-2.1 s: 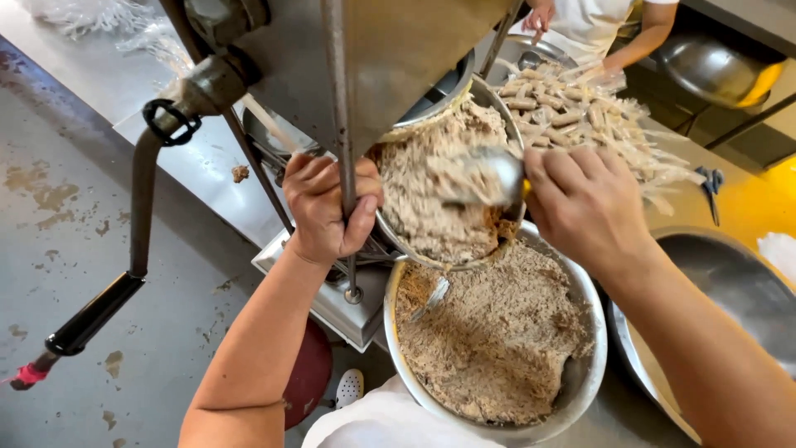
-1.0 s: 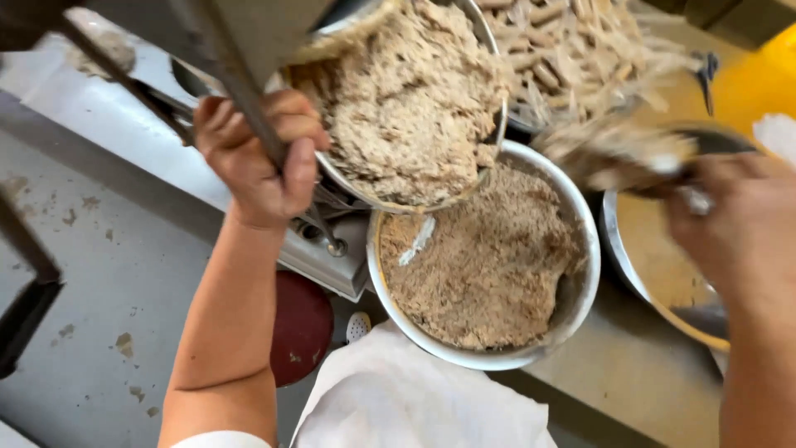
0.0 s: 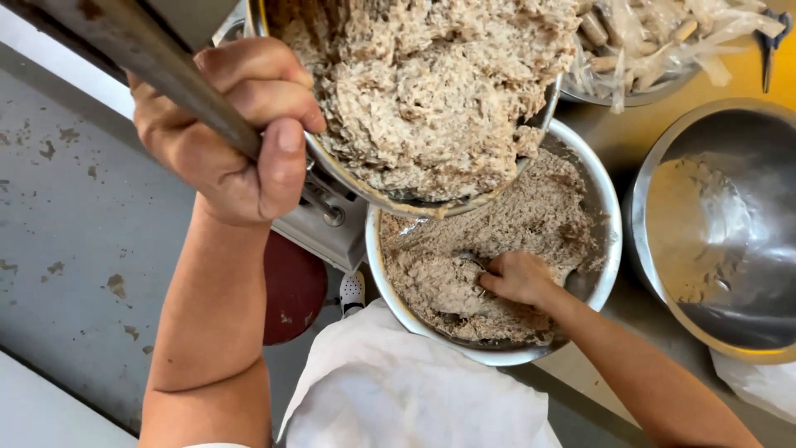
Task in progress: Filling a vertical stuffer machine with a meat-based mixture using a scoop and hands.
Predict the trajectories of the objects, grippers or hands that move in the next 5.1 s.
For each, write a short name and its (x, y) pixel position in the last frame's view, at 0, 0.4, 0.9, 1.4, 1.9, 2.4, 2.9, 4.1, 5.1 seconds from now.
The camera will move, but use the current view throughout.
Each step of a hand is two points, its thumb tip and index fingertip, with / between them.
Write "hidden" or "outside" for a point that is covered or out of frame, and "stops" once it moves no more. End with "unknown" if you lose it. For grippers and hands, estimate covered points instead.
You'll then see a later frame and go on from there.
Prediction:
metal scoop with yellow handle: (470, 265) (603, 261) (551, 9) outside outside outside (680, 27) (471, 208) (553, 264)
left hand: (286, 112)/(312, 132) (280, 118)/(317, 132) (284, 125)/(316, 125) (275, 112)/(317, 122) (288, 115)/(323, 121) (283, 97)/(318, 120) (276, 103)/(319, 122) (278, 98)/(313, 123) (278, 111)/(317, 126)
right hand: (484, 274)/(501, 288) (649, 261)/(652, 278) (581, 36)/outside outside outside outside (718, 38)/outside (509, 214)/(516, 224) (584, 273)/(582, 261)

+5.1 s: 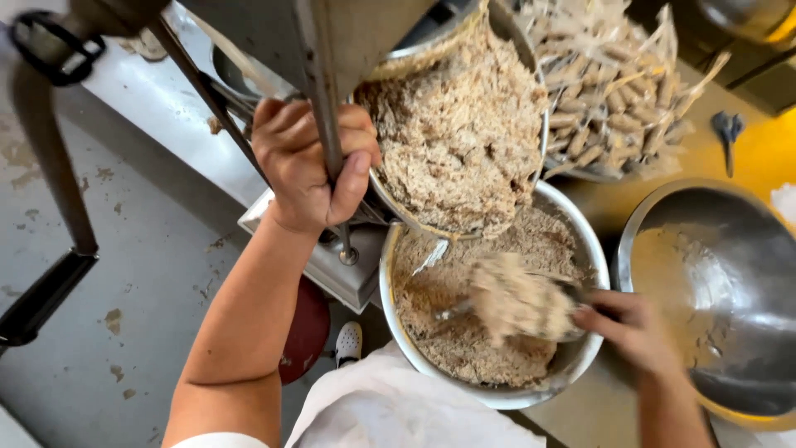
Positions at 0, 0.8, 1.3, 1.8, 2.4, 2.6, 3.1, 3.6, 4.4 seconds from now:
metal scoop with yellow handle: (550, 307) (725, 42) (715, 131) (685, 90) (708, 123) (662, 164) (602, 209) (595, 299) (599, 322)
right hand: (578, 317)/(576, 307) (719, 84)/(777, 52) (715, 177)/(766, 136) (689, 105)/(718, 82) (733, 155)/(765, 118) (686, 186)/(717, 175) (616, 236)/(648, 216) (642, 308)/(639, 291) (611, 143)/(594, 94)

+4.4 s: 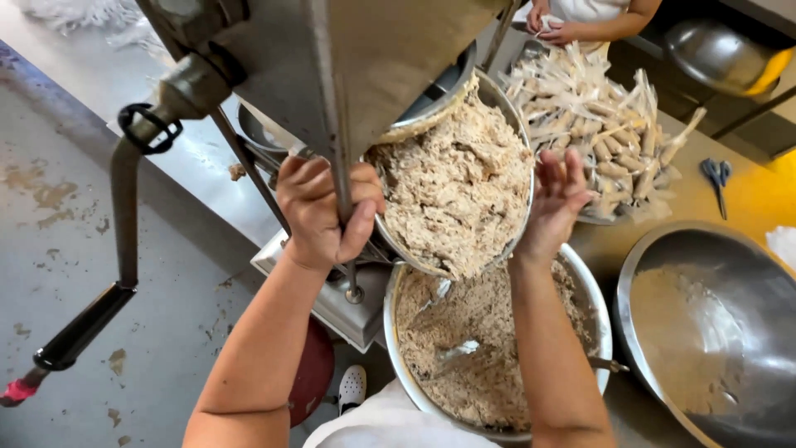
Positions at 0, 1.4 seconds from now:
steel stuffer cylinder: (450, 178) (335, 169)
left hand: (370, 207)/(381, 209) (296, 255)/(301, 218)
right hand: (591, 197)/(574, 154) (417, 160)/(410, 158)

